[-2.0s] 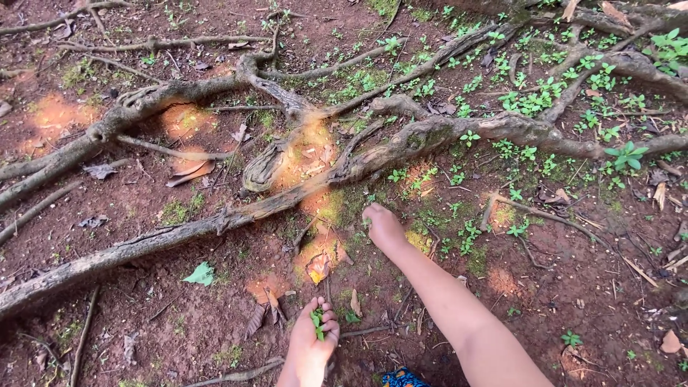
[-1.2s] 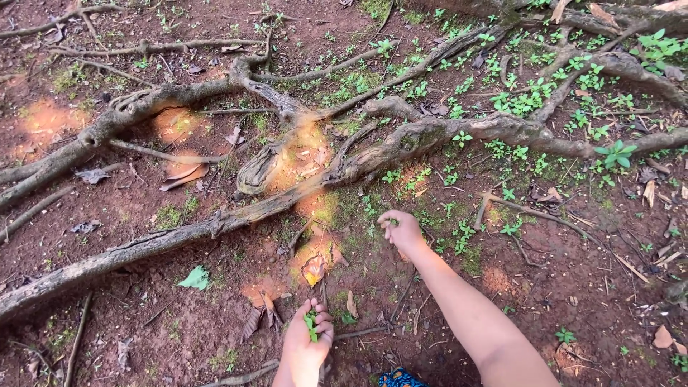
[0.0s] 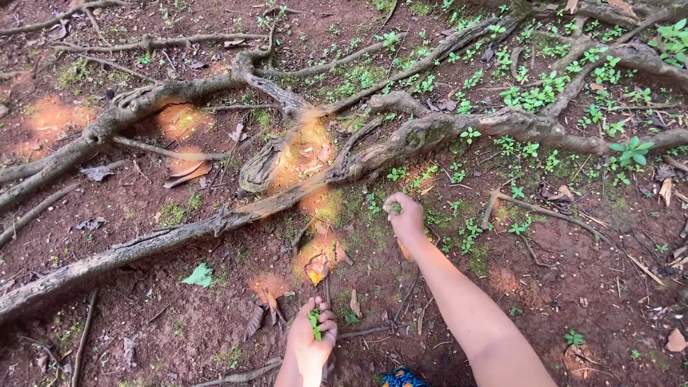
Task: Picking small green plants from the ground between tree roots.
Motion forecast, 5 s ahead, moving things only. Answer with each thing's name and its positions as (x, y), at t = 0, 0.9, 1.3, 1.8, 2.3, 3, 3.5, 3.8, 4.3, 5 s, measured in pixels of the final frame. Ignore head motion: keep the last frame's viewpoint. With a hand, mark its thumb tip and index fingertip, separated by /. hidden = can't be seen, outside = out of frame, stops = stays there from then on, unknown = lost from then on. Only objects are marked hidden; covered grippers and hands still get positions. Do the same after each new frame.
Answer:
small clump of green seedlings: (394, 207) (397, 198) (392, 189) (406, 183) (421, 185) (409, 181) (407, 181) (415, 196) (430, 191) (406, 194)
right hand: (392, 211)/(385, 205) (389, 200)/(385, 195) (390, 192)/(387, 185) (395, 186)/(405, 181) (416, 187)/(414, 179) (400, 180)/(405, 175) (414, 184)/(407, 175) (407, 199)/(406, 192) (418, 190)/(419, 189) (405, 196)/(400, 186)

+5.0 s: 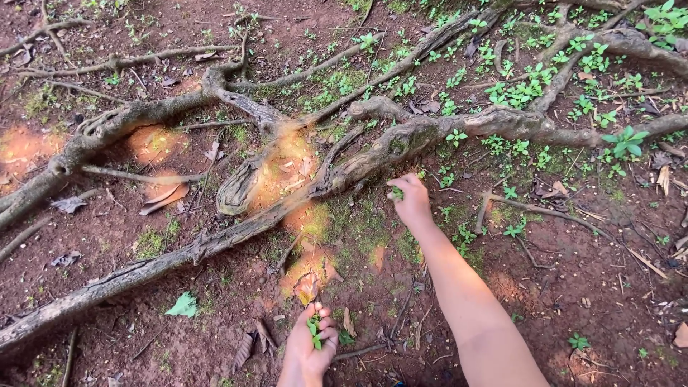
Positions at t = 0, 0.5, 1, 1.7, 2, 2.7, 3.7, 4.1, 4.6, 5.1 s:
bunch of small green plants: (314, 330) (317, 332) (315, 333) (315, 333) (313, 334) (317, 332) (313, 335) (315, 332) (321, 325) (331, 303)
small clump of green seedlings: (397, 193) (403, 187) (421, 184) (410, 194) (425, 186) (404, 181) (438, 181) (432, 181) (433, 179) (398, 239)
left hand: (312, 306)/(318, 309) (314, 307)/(320, 310) (311, 308)/(318, 310) (312, 308)/(318, 311) (311, 308)/(316, 312) (314, 308)/(320, 310) (311, 309)/(318, 312) (312, 306)/(319, 311) (318, 298)/(326, 303) (329, 280)/(333, 284)
right hand: (396, 196)/(390, 187) (397, 184)/(391, 181) (412, 185)/(414, 182) (406, 195)/(403, 186) (414, 185)/(412, 183) (391, 181)/(398, 180) (429, 181)/(428, 174) (423, 177)/(422, 175) (423, 179)/(421, 175) (403, 243)/(394, 241)

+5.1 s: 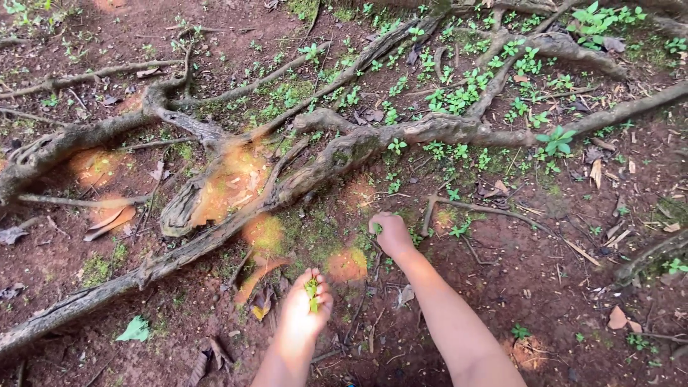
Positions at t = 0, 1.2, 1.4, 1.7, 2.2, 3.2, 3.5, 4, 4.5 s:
bunch of small green plants: (312, 293) (320, 300) (324, 296) (325, 295) (333, 292) (340, 293) (339, 295) (347, 292) (355, 290)
small clump of green seedlings: (376, 228) (390, 226) (374, 233) (391, 228) (400, 246) (378, 251) (361, 252) (336, 276) hidden
left hand: (310, 271)/(313, 275) (318, 276)/(322, 279) (323, 272)/(328, 274) (325, 272)/(329, 274) (332, 268)/(338, 270) (342, 271)/(346, 273) (341, 271)/(345, 273) (339, 264)/(352, 259) (350, 258)/(369, 259)
right hand: (381, 232)/(372, 230) (386, 228)/(378, 225) (377, 237)/(366, 232) (384, 233)/(377, 231) (394, 248)/(390, 244) (379, 252)/(374, 245) (369, 251)/(359, 241) (344, 288)/(339, 270) (368, 287)/(356, 275)

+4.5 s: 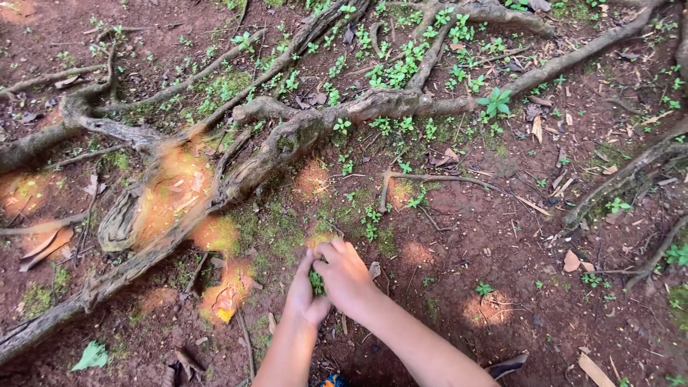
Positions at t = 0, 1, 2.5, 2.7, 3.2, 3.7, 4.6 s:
bunch of small green plants: (316, 282) (292, 287) stops
small clump of green seedlings: hidden (382, 232) (387, 226) (372, 227) (384, 213) (383, 204) (354, 206)
left hand: (308, 251)/(327, 249) (288, 266)/(295, 262) stops
right hand: (327, 277)/(314, 267) (375, 234)/(369, 229) (379, 225)/(377, 222) (368, 226)/(363, 218) (381, 213)/(374, 207) (376, 207)/(372, 209) (360, 218)/(355, 226)

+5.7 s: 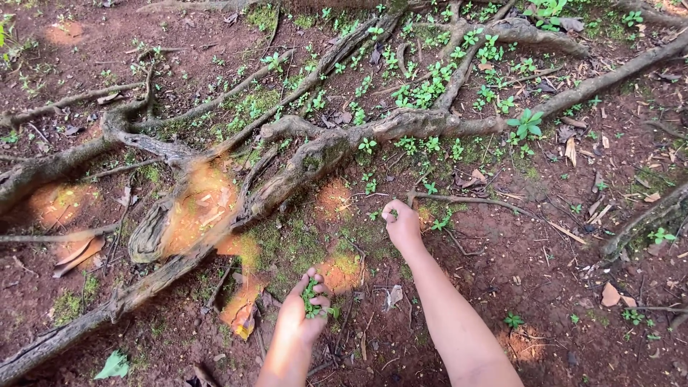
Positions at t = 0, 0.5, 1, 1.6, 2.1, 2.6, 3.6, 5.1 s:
small clump of green seedlings: (392, 213) (384, 211) (395, 199) (397, 195) (379, 189) (371, 189) (407, 176) (435, 162)
right hand: (385, 216)/(384, 218) (376, 209)/(375, 211) (389, 198)/(385, 201) (388, 192)/(387, 195) (382, 186)/(377, 188) (363, 191)/(362, 187) (395, 167)/(396, 162) (420, 162)/(427, 155)

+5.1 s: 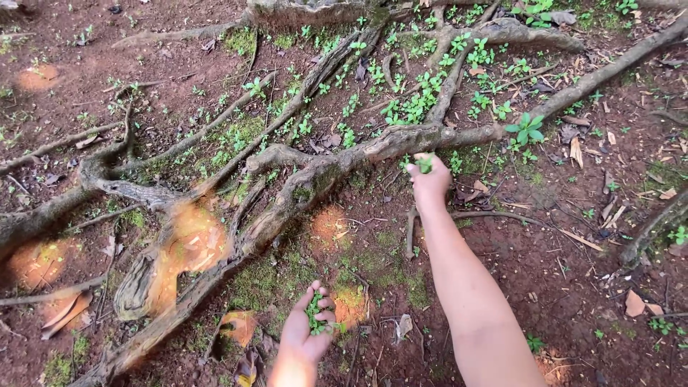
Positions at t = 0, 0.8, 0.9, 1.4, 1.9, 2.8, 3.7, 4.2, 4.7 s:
bunch of small green plants: (315, 313) (317, 313) (319, 313) (317, 312) (317, 313) (324, 314) (332, 306) (358, 293) (367, 297)
small clump of green seedlings: (423, 166) (441, 192) (425, 198) (447, 194) (444, 201) (445, 236) (420, 228) (446, 281) (475, 287)
left hand: (308, 289)/(317, 284) (313, 289)/(319, 284) (314, 289)/(322, 284) (314, 288)/(322, 284) (313, 289)/(321, 281) (321, 288)/(327, 283) (330, 282)/(336, 278) (355, 269)/(362, 267) (365, 272)/(374, 271)
right hand: (408, 167)/(414, 158) (421, 201)/(424, 194) (407, 208)/(412, 196) (432, 199)/(432, 194) (431, 200)/(430, 196) (433, 233)/(430, 229) (420, 228)/(418, 225) (434, 287)/(427, 286) (465, 293)/(459, 286)

